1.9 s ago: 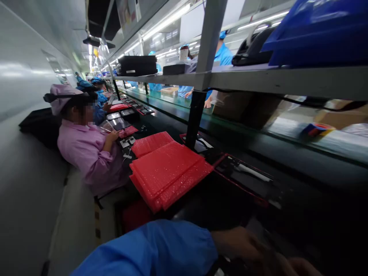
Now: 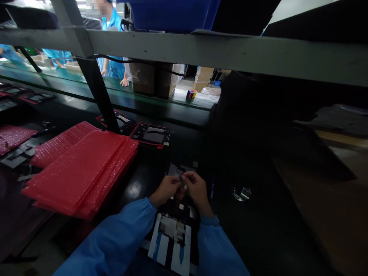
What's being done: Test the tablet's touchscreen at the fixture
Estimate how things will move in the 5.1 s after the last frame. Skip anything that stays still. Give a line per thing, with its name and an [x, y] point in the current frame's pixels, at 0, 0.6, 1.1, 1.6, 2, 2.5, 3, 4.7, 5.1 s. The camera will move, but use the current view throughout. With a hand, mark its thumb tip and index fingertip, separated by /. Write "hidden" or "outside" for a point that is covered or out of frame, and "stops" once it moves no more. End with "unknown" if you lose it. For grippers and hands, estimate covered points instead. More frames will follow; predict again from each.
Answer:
tablet touchscreen panel: [181, 187] [181, 187] [181, 187] [182, 191] [187, 185] [194, 192] [174, 183] [183, 177] [190, 176]
left hand: [185, 183]/[183, 187] [183, 182]/[184, 189] [185, 185]/[183, 190] [173, 170]/[171, 163] [172, 168]/[171, 162] [191, 212]/[190, 185] [176, 190]/[174, 191] [172, 211]/[183, 197] [177, 211]/[186, 199]
right hand: [181, 175]/[184, 176] [179, 177]/[184, 180] [192, 174]/[194, 177] [200, 181]/[202, 180] [194, 180]/[197, 183] [191, 166]/[191, 171] [193, 235]/[187, 231] [202, 195]/[197, 190] [202, 178]/[200, 170]

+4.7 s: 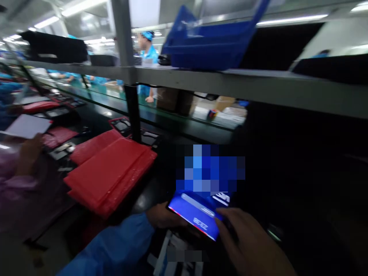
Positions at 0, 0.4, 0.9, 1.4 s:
tablet touchscreen panel: [202, 195] [210, 197] [209, 196] [206, 191]
left hand: [188, 228]/[200, 217] [194, 230]/[203, 221] [195, 230]/[203, 224] [196, 230]/[201, 221]
right hand: [223, 219]/[217, 213] [223, 201]/[221, 192] [213, 209]/[209, 196] [203, 199]/[193, 188]

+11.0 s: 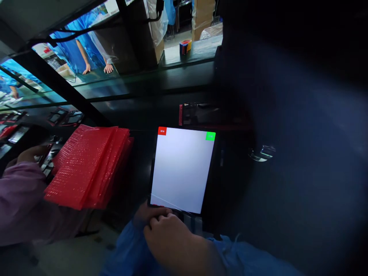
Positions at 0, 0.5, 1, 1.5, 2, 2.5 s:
tablet touchscreen panel: [182, 170] [175, 168] [174, 170] [172, 172] [173, 175] [168, 169]
left hand: [168, 211]/[164, 215] [162, 210]/[168, 202] [165, 210]/[168, 200] [168, 198]/[169, 196] [167, 207]/[164, 203] [164, 201]/[164, 193]
right hand: [157, 235]/[151, 235] [154, 226]/[150, 225] [155, 227]/[148, 221] [173, 181]/[167, 168] [158, 177]/[158, 156] [194, 218]/[188, 215]

